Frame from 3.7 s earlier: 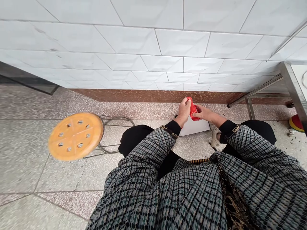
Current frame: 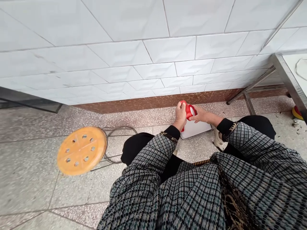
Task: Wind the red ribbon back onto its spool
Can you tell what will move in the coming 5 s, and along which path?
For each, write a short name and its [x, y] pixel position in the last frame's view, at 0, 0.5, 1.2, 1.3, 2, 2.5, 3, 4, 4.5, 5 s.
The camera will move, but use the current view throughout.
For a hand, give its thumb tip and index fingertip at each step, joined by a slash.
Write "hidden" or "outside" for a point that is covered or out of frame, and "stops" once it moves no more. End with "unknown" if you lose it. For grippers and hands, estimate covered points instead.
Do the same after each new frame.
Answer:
left hand: [185, 100]/[185, 104] [186, 103]/[187, 107] [189, 105]/[186, 109] [188, 105]/[186, 109] [186, 104]/[188, 107] [188, 104]/[188, 108] [189, 107]/[187, 108] [184, 104]/[182, 108] [182, 104]/[182, 106] [187, 107]/[185, 107]
right hand: [188, 119]/[186, 108] [188, 119]/[187, 112] [193, 125]/[187, 115] [192, 125]/[186, 114] [186, 117]/[186, 113] [188, 122]/[187, 115] [191, 124]/[186, 113] [188, 121]/[185, 109] [189, 124]/[185, 110] [189, 115]/[188, 110]

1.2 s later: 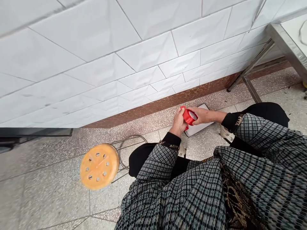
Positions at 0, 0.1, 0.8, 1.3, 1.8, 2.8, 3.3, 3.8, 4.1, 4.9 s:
red ribbon spool: [189, 116] [189, 116] [188, 114] [189, 116] [189, 116] [187, 114] [185, 113] [187, 112] [188, 105] [194, 98]
left hand: [185, 105]/[183, 109] [184, 105]/[183, 109] [182, 105]/[185, 107] [183, 104]/[184, 108] [186, 106]/[184, 108] [179, 105]/[179, 109] [178, 105]/[178, 107] [183, 107]/[182, 107] [186, 107]/[186, 109] [191, 107]/[186, 109]
right hand: [193, 124]/[186, 115] [192, 124]/[184, 114] [184, 118]/[184, 113] [187, 123]/[186, 115] [191, 123]/[185, 112] [188, 121]/[182, 109] [189, 123]/[183, 111] [187, 115]/[184, 111] [187, 108]/[190, 105] [189, 97]/[194, 98]

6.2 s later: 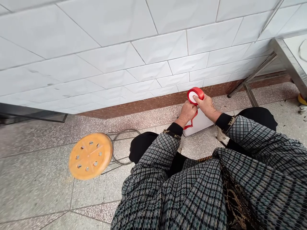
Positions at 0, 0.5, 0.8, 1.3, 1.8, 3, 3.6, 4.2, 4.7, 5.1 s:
red ribbon spool: [195, 96] [197, 93] [199, 88] [201, 84] [202, 82] [197, 84] [193, 90] [194, 89] [192, 91] [199, 101]
left hand: [195, 107]/[194, 110] [199, 106]/[198, 111] [199, 101]/[197, 98] [198, 89]/[194, 84] [198, 89]/[197, 84] [196, 84]/[194, 94] [192, 85]/[195, 96] [193, 84]/[193, 97] [193, 89]/[198, 99] [202, 104]/[206, 109]
right hand: [193, 96]/[196, 97] [195, 91]/[195, 92] [198, 87]/[196, 85] [201, 82]/[200, 79] [201, 81]/[201, 78] [194, 84]/[197, 88] [194, 97]/[194, 94] [195, 97]/[195, 92] [202, 89]/[199, 85] [201, 107]/[197, 100]

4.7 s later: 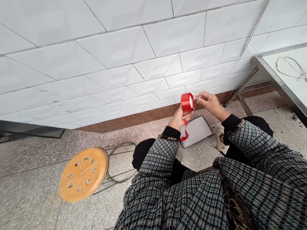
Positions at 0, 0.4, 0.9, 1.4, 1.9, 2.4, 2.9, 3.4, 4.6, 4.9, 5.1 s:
red ribbon spool: [188, 102] [194, 111] [199, 104] [199, 100] [199, 105] [200, 109] [201, 117] [196, 110] [202, 108] [203, 113] [203, 116]
left hand: [189, 101]/[194, 109] [197, 114]/[202, 118] [196, 110]/[199, 117] [199, 114]/[199, 115] [198, 113]/[194, 118] [197, 115]/[194, 119] [197, 112]/[198, 120] [189, 106]/[199, 112] [199, 115]/[195, 119] [195, 110]/[193, 118] [197, 111]/[195, 119]
right hand: [196, 100]/[193, 97] [196, 116]/[192, 111] [200, 108]/[198, 106] [200, 103]/[197, 103] [198, 110]/[195, 104] [202, 113]/[199, 108] [203, 118]/[202, 116] [195, 113]/[196, 107] [201, 111]/[199, 107] [204, 114]/[205, 113] [204, 117]/[204, 115]

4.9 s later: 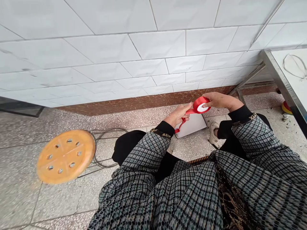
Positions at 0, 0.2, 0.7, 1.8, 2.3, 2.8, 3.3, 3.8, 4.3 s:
red ribbon spool: [201, 105] [201, 108] [197, 108] [198, 90] [201, 96] [199, 105] [199, 105] [198, 108] [194, 92]
left hand: [194, 100]/[190, 109] [196, 102]/[193, 111] [199, 104]/[193, 111] [194, 100]/[191, 105] [197, 103]/[192, 108] [193, 96]/[193, 110] [192, 96]/[195, 112] [195, 100]/[197, 111] [187, 93]/[193, 102]
right hand: [202, 106]/[203, 105] [202, 109]/[202, 107] [199, 108]/[198, 106] [197, 93]/[195, 90] [200, 100]/[197, 94] [201, 106]/[200, 105] [202, 106]/[202, 104] [201, 108]/[202, 107] [194, 95]/[192, 92]

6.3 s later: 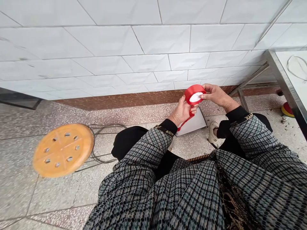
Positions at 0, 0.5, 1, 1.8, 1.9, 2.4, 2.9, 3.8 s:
red ribbon spool: [195, 95] [196, 97] [199, 91] [200, 103] [199, 103] [196, 95] [202, 96] [195, 98]
left hand: [185, 90]/[196, 99] [185, 89]/[196, 98] [188, 90]/[195, 100] [195, 95]/[197, 105] [197, 96]/[197, 105] [189, 90]/[197, 100] [198, 105]/[194, 106] [188, 90]/[197, 101]
right hand: [197, 98]/[200, 93] [198, 100]/[199, 94] [198, 95]/[197, 88] [200, 103]/[200, 100] [200, 104]/[198, 100] [196, 99]/[195, 95] [201, 100]/[200, 93] [195, 102]/[195, 97]

